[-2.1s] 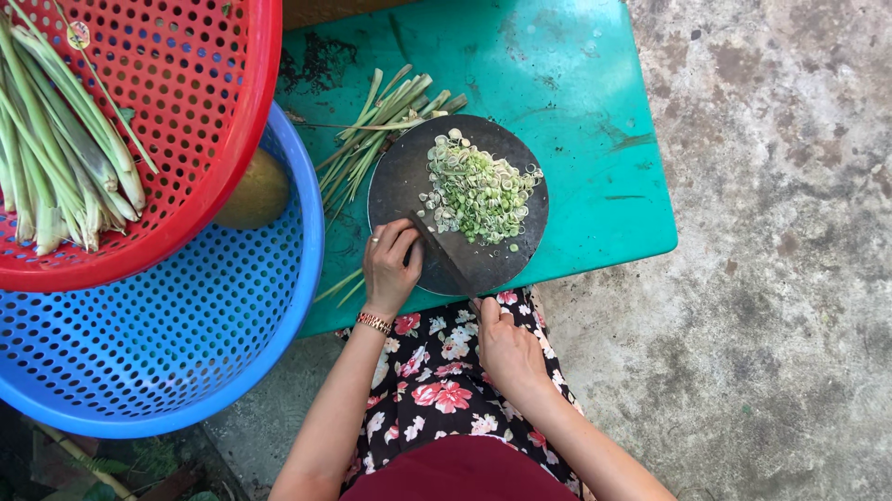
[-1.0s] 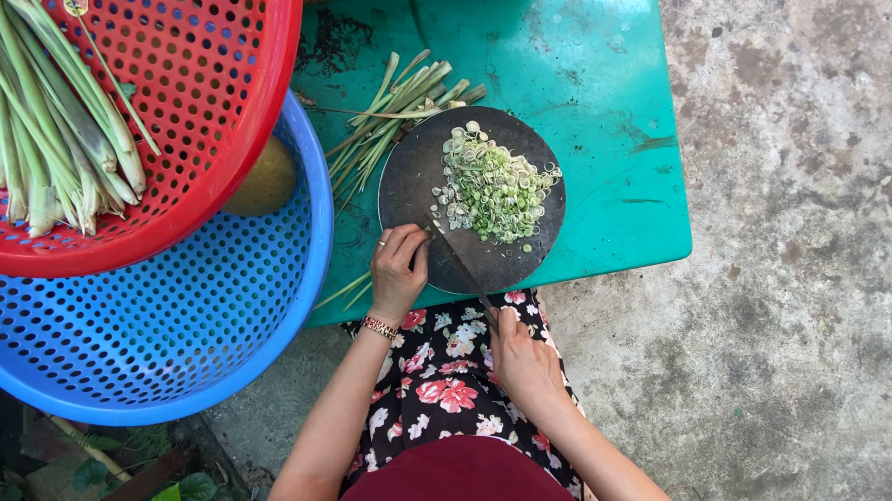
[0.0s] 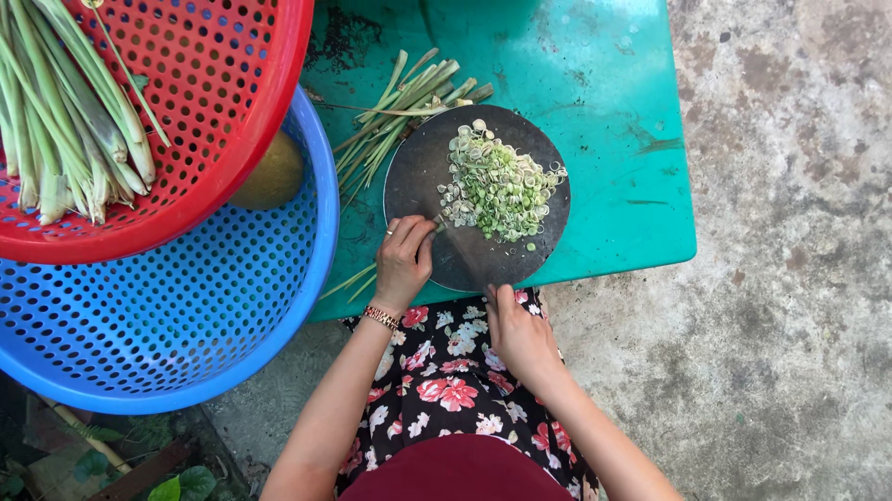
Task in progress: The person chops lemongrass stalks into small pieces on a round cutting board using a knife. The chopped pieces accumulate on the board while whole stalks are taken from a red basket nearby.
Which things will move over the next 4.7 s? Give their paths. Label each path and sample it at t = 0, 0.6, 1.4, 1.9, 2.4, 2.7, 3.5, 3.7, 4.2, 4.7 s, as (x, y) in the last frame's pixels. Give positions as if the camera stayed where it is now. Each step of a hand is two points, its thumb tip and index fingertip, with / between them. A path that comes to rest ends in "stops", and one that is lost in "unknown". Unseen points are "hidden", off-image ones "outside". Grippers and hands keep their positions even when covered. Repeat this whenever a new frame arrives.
dark-bladed kitchen knife: (474, 269) (462, 258) (453, 238) (473, 272) (472, 265) (458, 252) (460, 247) (471, 250) (484, 248) (480, 271)
left hand: (428, 236)/(430, 228) (426, 232)/(426, 224) (431, 231)/(431, 223) (431, 231)/(431, 224) (432, 232)/(432, 226) (431, 233)/(431, 226) (434, 242)/(435, 234) (433, 251)/(439, 238) (439, 231)/(447, 222) (435, 237)/(443, 226)
right hand: (489, 309)/(500, 298) (497, 313)/(499, 299) (479, 285)/(490, 281) (503, 327)/(513, 319) (488, 308)/(502, 299) (484, 302)/(494, 298) (475, 299)/(489, 291) (488, 298)/(499, 287) (495, 304)/(510, 292) (498, 331)/(514, 319)

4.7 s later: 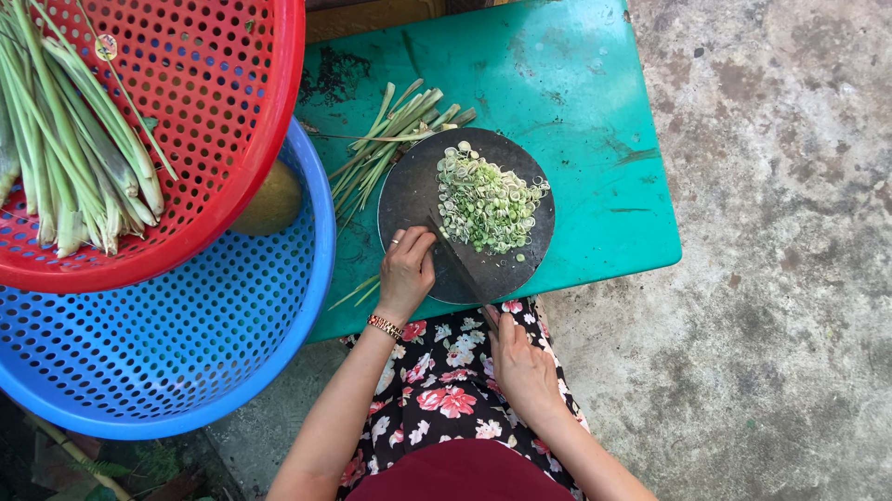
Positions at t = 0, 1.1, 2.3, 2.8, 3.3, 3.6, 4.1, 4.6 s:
dark-bladed kitchen knife: (471, 281) (460, 251) (453, 254) (467, 278) (470, 285) (451, 255) (466, 282) (465, 270)
left hand: (425, 250)/(432, 239) (427, 249)/(434, 237) (427, 249)/(431, 237) (425, 249)/(428, 239) (426, 251)/(430, 240) (428, 249)/(431, 239) (428, 249)/(429, 242) (408, 255)/(410, 244)
right hand: (492, 340)/(507, 327) (480, 301)/(492, 290) (482, 302)/(493, 296) (498, 327)/(507, 320) (498, 335)/(512, 330) (476, 300)/(489, 294) (497, 330)/(506, 323) (485, 323)/(498, 314)

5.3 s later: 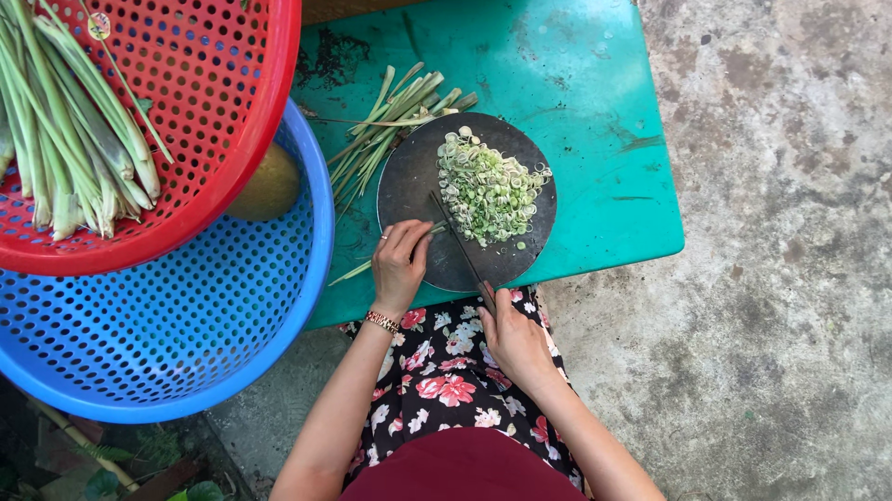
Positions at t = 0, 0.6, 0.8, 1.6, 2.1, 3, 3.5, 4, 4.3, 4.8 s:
dark-bladed kitchen knife: (467, 257) (473, 267) (471, 274) (472, 274) (466, 269) (466, 264) (460, 250) (451, 245) (468, 267) (465, 271)
right hand: (481, 312)/(497, 299) (486, 317)/(502, 305) (490, 326)/(504, 320) (494, 329)/(509, 323) (492, 321)/(504, 313) (487, 314)/(499, 304) (479, 297)/(492, 288) (474, 297)/(488, 291) (486, 316)/(501, 308) (495, 322)/(506, 315)

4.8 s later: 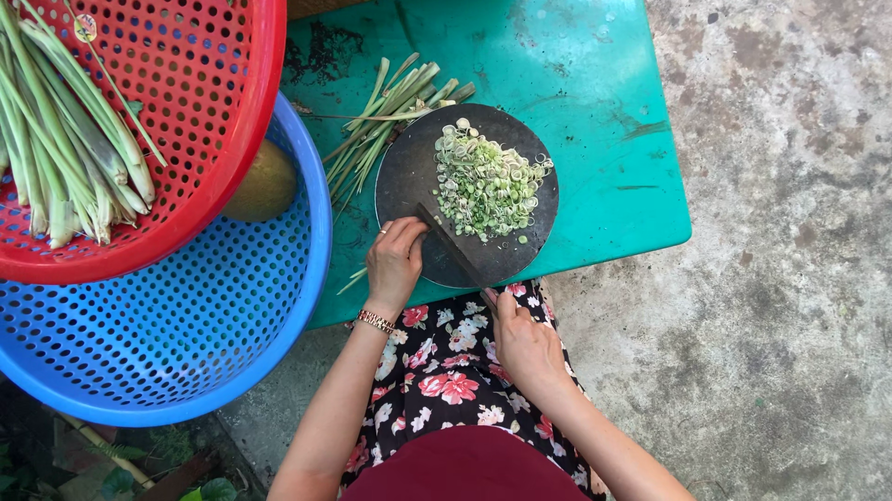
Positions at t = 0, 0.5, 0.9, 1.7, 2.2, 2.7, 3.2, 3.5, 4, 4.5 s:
dark-bladed kitchen knife: (467, 266) (456, 242) (459, 255) (455, 243) (449, 234) (453, 249) (461, 267) (457, 250) (446, 236) (451, 255)
right hand: (498, 317)/(509, 311) (480, 291)/(490, 280) (490, 304)/(498, 296) (478, 290)/(491, 282) (472, 285)/(485, 276) (484, 297)/(493, 288) (494, 314)/(504, 308) (480, 298)/(489, 284) (470, 285)/(477, 271) (484, 305)/(494, 296)

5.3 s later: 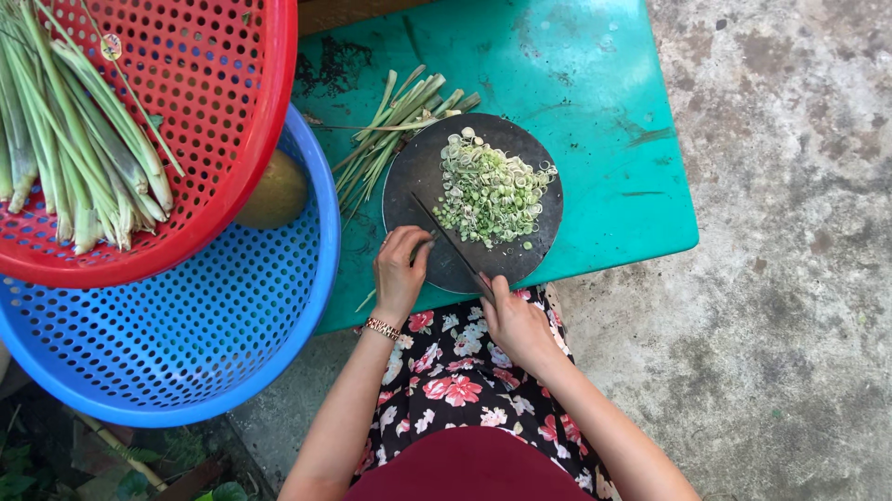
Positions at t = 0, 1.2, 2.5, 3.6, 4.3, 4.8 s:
dark-bladed kitchen knife: (460, 255) (456, 256) (463, 269) (454, 262) (462, 264) (485, 227)
right hand: (486, 302)/(496, 288) (481, 306)/(492, 295) (488, 320)/(501, 310) (477, 307)/(491, 299) (487, 311)/(496, 294) (504, 276)/(519, 269)

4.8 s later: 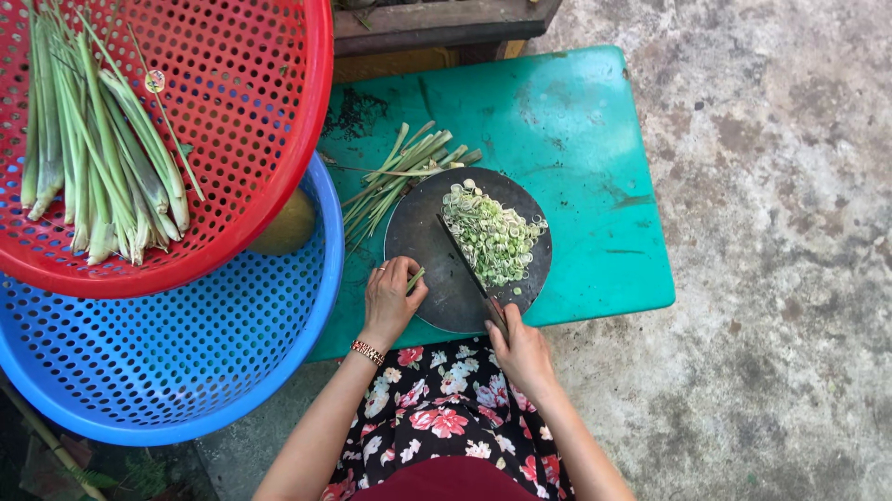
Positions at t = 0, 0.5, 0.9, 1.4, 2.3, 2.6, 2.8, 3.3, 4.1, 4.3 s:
dark-bladed kitchen knife: (474, 276) (483, 284) (483, 283) (479, 287) (460, 248) (461, 254) (470, 255) (447, 291) (667, 428) (430, 383)
small bunch of lemongrass stalks: (394, 299) (399, 178) (394, 172) (385, 173) (385, 173) (385, 173) (385, 173) (391, 168) (395, 268) (393, 266)
left hand: (420, 279)/(412, 272) (432, 153)/(421, 140) (429, 147)/(426, 126) (398, 189)/(400, 172) (350, 312)/(354, 295) (383, 237)/(384, 221) (412, 168)/(401, 148) (433, 148)/(424, 141) (400, 260)/(403, 245) (396, 259)/(402, 242)
right hand: (488, 324)/(503, 318) (490, 324)/(502, 312) (490, 326)/(502, 317) (487, 324)/(499, 315) (461, 299)/(466, 299) (461, 302)/(466, 302) (469, 313)/(477, 308) (459, 340)/(472, 338) (615, 442)/(603, 378) (486, 391)/(491, 349)

